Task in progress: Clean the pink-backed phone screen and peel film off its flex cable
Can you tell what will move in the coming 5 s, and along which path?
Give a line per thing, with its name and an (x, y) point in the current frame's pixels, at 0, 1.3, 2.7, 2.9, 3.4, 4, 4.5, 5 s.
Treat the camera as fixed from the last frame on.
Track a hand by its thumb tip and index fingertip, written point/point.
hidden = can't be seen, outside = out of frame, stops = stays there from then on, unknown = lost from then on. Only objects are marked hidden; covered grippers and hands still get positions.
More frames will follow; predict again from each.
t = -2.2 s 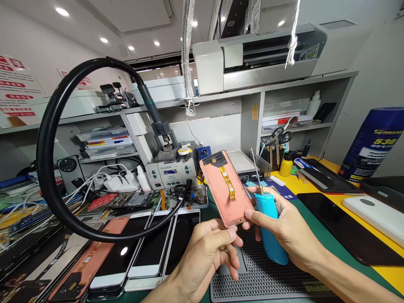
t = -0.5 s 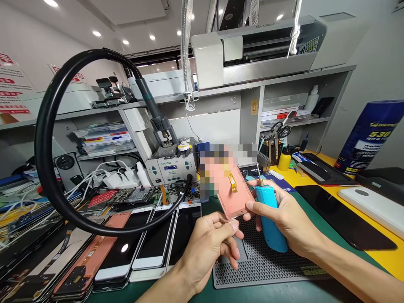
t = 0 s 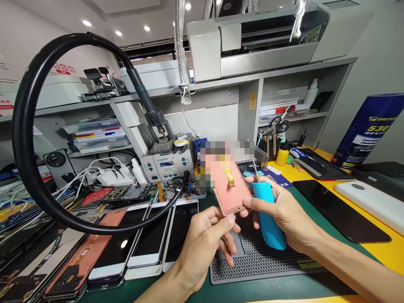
pink-backed phone screen: (228, 180) (226, 185) (223, 181) (223, 181) (223, 182) (221, 184) (217, 186) (217, 186)
left hand: (237, 214)/(238, 222) (234, 216)/(235, 229) (233, 217)/(237, 232) (232, 218)/(237, 233) (227, 210)/(228, 215) (220, 207)/(223, 219) stops
right hand: (244, 198)/(245, 180) (242, 200)/(244, 183) (242, 202)/(244, 184) (243, 198)/(244, 183) (242, 199)/(245, 183) (242, 201)/(245, 185) (242, 207)/(242, 190) (243, 204)/(242, 189)

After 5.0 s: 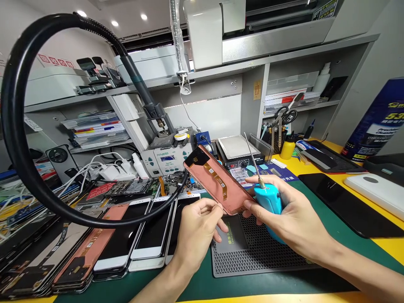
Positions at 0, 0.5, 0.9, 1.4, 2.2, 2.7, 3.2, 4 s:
pink-backed phone screen: (220, 180) (220, 181) (219, 181) (218, 187) (211, 186) (197, 198) (193, 199) (161, 185)
blue rotary glue-removal tool: (271, 210) (271, 210) (270, 209) (273, 214) (274, 215) (275, 217) (275, 217) (256, 197)
left hand: (223, 203)/(225, 214) (224, 204)/(225, 215) (223, 204)/(225, 214) (235, 208)/(243, 211) (232, 210)/(232, 213) (236, 216)/(240, 228) (231, 212)/(236, 227) (198, 189)/(198, 196)

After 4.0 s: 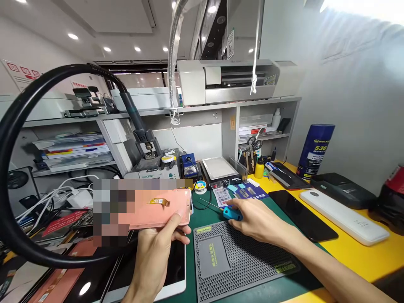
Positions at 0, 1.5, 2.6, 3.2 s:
metal tweezers: hidden hidden (245, 146) (228, 221)
right hand: (230, 219)/(228, 206) (276, 171)/(278, 172) (251, 131)/(251, 135) (224, 225)/(228, 228)

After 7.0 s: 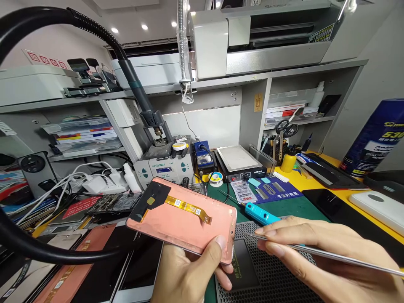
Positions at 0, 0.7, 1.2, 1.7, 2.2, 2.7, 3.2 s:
metal tweezers: (316, 252) (325, 261) (324, 261) (323, 262) (322, 258) (320, 256) (291, 219)
left hand: (225, 237)/(230, 260) (227, 237)/(232, 259) (228, 239)/(232, 262) (229, 240)/(232, 264) (230, 240)/(233, 263) (231, 239)/(234, 263) (218, 233)/(222, 248)
right hand: (275, 244)/(268, 246) (269, 254)/(260, 251) (270, 253)/(260, 256) (267, 257)/(255, 257) (265, 257)/(257, 255) (268, 258)/(260, 258) (266, 236)/(266, 243)

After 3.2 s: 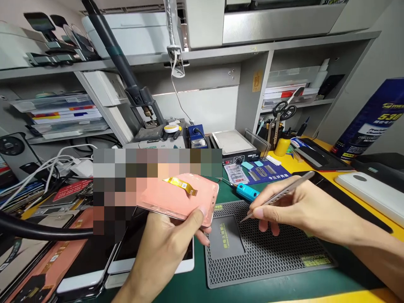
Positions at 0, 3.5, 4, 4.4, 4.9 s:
pink-backed phone screen: (167, 194) hidden hidden hidden (193, 212)
metal tweezers: (279, 195) hidden hidden hidden (289, 176)

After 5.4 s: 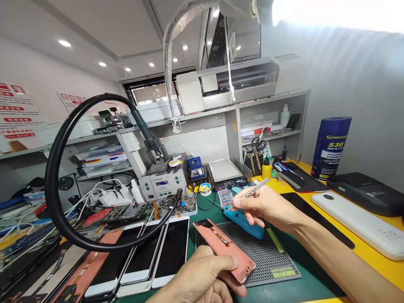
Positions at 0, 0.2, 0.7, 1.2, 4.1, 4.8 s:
pink-backed phone screen: (224, 249) (228, 255) (231, 267) (231, 267) (231, 267) (233, 252)
metal tweezers: (251, 191) (252, 192) (244, 201) (241, 206) (239, 214) (236, 218)
left hand: (236, 262)/(238, 272) (234, 273)/(242, 285) (212, 220)/(225, 229) (220, 224)/(225, 234) (184, 290)/(191, 266) (216, 237)/(202, 222)
right hand: (233, 204)/(234, 209) (233, 203)/(234, 209) (231, 211)/(231, 215) (229, 217)/(230, 221) (226, 214)/(224, 222) (228, 220)/(226, 229)

